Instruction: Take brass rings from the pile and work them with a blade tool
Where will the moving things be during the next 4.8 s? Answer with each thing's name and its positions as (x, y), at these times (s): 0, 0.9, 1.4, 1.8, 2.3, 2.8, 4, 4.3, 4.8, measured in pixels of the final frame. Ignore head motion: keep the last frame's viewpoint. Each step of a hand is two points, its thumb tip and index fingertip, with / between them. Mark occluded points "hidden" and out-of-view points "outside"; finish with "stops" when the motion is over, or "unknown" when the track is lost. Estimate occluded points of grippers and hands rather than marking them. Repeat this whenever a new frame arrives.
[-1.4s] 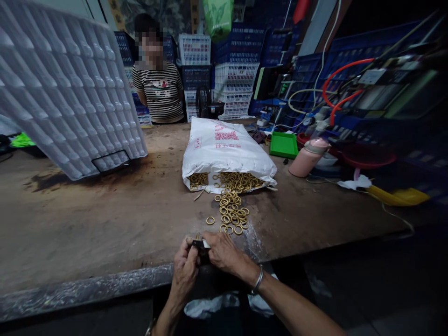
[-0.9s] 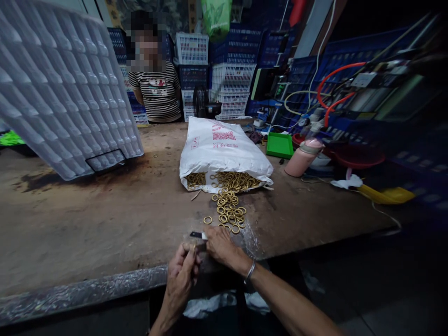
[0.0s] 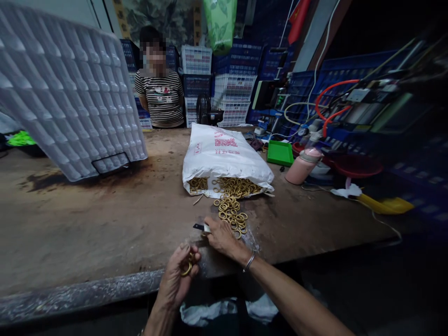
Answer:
blade tool with white handle: (203, 228) (205, 236) (207, 233) (198, 249) (200, 241) (210, 201) (201, 238) (203, 236) (206, 238)
brass ring: (204, 235) (195, 248) (197, 246) (191, 248) (193, 248) (189, 252) hidden hidden hidden
left hand: (190, 246)/(190, 247) (198, 248)/(199, 250) (194, 246)/(195, 253) (195, 245)/(194, 250) (197, 249)/(195, 259) (190, 248)/(190, 248) (193, 246)/(194, 248) (198, 249)/(198, 250) (195, 246)/(194, 250)
right hand: (209, 232)/(206, 228) (198, 239)/(200, 248) (202, 238)/(201, 247) (208, 254)/(199, 250) (210, 247)/(204, 243) (217, 205)/(215, 200) (194, 240)/(194, 244) (195, 239)/(199, 248) (204, 243)/(199, 246)

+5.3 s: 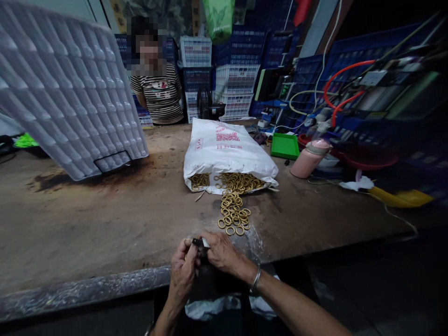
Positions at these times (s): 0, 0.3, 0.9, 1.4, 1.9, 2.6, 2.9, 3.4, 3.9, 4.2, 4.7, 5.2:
blade tool with white handle: (202, 243) (202, 239) (242, 223) (228, 207) (244, 206) (222, 233) (220, 237) (221, 236) (212, 248) (209, 249) (207, 235) (211, 238)
brass ring: hidden hidden hidden hidden (240, 210) (210, 241) (210, 245) (211, 247) (207, 247) (204, 251) (196, 267) hidden
brass ring: hidden hidden (209, 234) (209, 234) (209, 234) (209, 234) (209, 234) (209, 234) (209, 234) (209, 234) (208, 239) (206, 243)
left hand: (196, 242)/(196, 249) (200, 250)/(198, 259) (195, 248)/(197, 245) (196, 249)/(197, 252) (209, 242)/(209, 243) (209, 240)/(208, 244) (210, 246)/(210, 251) (211, 247)/(210, 254) (210, 245)/(208, 252) (209, 253)/(206, 261) (195, 253)/(199, 258) (196, 250)/(196, 253)
right hand: (212, 250)/(200, 244) (211, 247)/(203, 244) (239, 226)/(243, 218) (231, 212)/(228, 208) (244, 212)/(245, 210) (213, 234)/(214, 240) (211, 238)/(215, 248) (214, 237)/(214, 245) (222, 254)/(212, 248) (220, 250)/(213, 243) (212, 239)/(208, 231) (214, 242)/(210, 238)

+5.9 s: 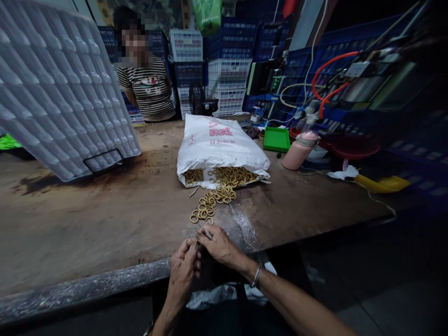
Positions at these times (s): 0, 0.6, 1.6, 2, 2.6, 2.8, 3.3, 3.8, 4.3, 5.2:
blade tool with white handle: (206, 233) (201, 244) (208, 219) (205, 238) (208, 229) (206, 234) (210, 232) (203, 244) (197, 224) (214, 224)
brass ring: (209, 221) (209, 221) (202, 237) (199, 244) (196, 241) (196, 241) (199, 241) (194, 245) (217, 281) hidden
brass ring: (194, 218) (194, 218) (194, 218) (194, 218) (194, 218) (194, 218) (194, 218) (194, 218) (197, 224) (204, 235)
left hand: (197, 241)/(198, 245) (198, 241)/(197, 246) (194, 247)/(196, 242) (195, 241)/(197, 246) (198, 242)/(201, 248) (198, 242)/(200, 246) (197, 242)/(196, 248) (194, 243)/(194, 251) (217, 275)/(215, 286) (202, 257)/(199, 252)
right hand: (199, 236)/(203, 243) (209, 249)/(202, 246) (214, 223)/(211, 219) (210, 241)/(202, 237) (200, 236)/(201, 243) (199, 238)/(201, 242) (204, 236)/(202, 241) (212, 251)/(204, 245) (204, 227)/(199, 221) (208, 234)/(210, 238)

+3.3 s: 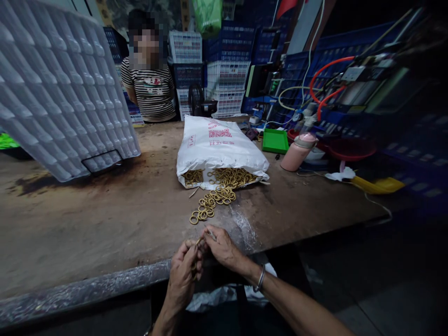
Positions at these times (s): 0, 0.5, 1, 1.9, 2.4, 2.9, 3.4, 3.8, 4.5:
blade tool with white handle: (210, 233) (203, 245) (197, 224) (214, 225) (214, 228) (212, 227) (211, 222) (210, 218) (210, 212)
brass ring: (199, 242) (195, 246) (218, 282) hidden hidden hidden hidden hidden hidden
brass ring: (194, 219) (194, 219) (197, 224) (205, 235) (205, 241) (204, 242) (197, 242) (201, 243) (193, 240)
left hand: (197, 243)/(197, 249) (195, 243)/(194, 252) (218, 277)/(215, 288) (202, 258)/(200, 253) (206, 245)/(207, 244) (201, 241)/(201, 249) (199, 241)/(199, 245) (200, 245)/(200, 252) (194, 236)/(194, 239)
right hand: (205, 237)/(202, 242) (212, 252)/(204, 246) (204, 228)/(199, 221) (208, 235)/(210, 239) (208, 236)/(210, 241) (206, 233)/(207, 238) unknown

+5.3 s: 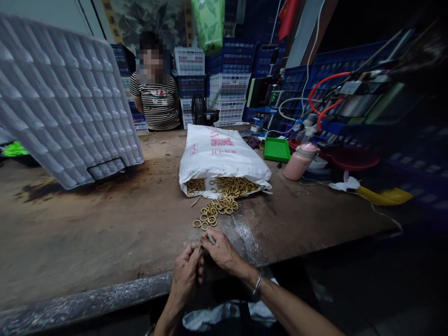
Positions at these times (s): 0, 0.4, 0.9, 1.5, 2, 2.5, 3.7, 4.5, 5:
blade tool with white handle: (209, 237) (206, 246) (204, 246) (201, 248) (193, 223) (196, 229) (210, 239) (202, 240) (202, 229)
brass ring: (200, 245) (198, 245) (196, 247) (193, 251) (188, 261) hidden hidden hidden hidden
brass ring: (197, 224) (197, 224) (197, 224) (197, 224) (197, 230) (197, 236) (200, 249) (197, 252) (191, 266)
left hand: (201, 246)/(202, 251) (200, 246)/(200, 251) (198, 247)/(199, 254) (198, 251)/(196, 259) (186, 252)/(188, 258) (186, 248)/(188, 247) (196, 251)/(197, 258) (196, 254)/(197, 258) (190, 253)/(194, 256)
right hand: (202, 239)/(205, 246) (210, 250)/(206, 251) (214, 253)/(205, 247) (213, 251)/(206, 245) (200, 227)/(197, 223) (203, 235)/(196, 230) (203, 242)/(202, 249) (213, 247)/(206, 240) (211, 232)/(207, 226)

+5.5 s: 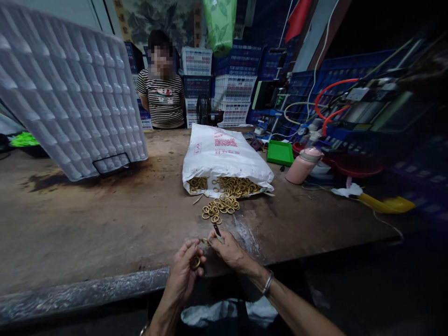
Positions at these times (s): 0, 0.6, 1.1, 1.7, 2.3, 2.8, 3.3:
blade tool with white handle: (218, 231) (213, 237) (209, 244) (209, 233) (215, 216) (219, 228) (214, 234)
brass ring: (205, 242) (203, 247) (200, 246) (203, 249) (200, 252) hidden hidden
brass ring: hidden hidden hidden hidden hidden (210, 236) (204, 245)
left hand: (198, 244)/(198, 243) (204, 246)/(205, 252) (201, 244)/(201, 251) (201, 248)/(202, 255) (199, 249)/(202, 247) (204, 245)/(202, 243) (206, 245)/(205, 249)
right hand: (209, 237)/(211, 244) (205, 241)/(208, 247) (213, 250)/(207, 249) (218, 240)/(212, 235) (220, 222)/(217, 218) (215, 231)/(212, 232) (206, 239)/(206, 244)

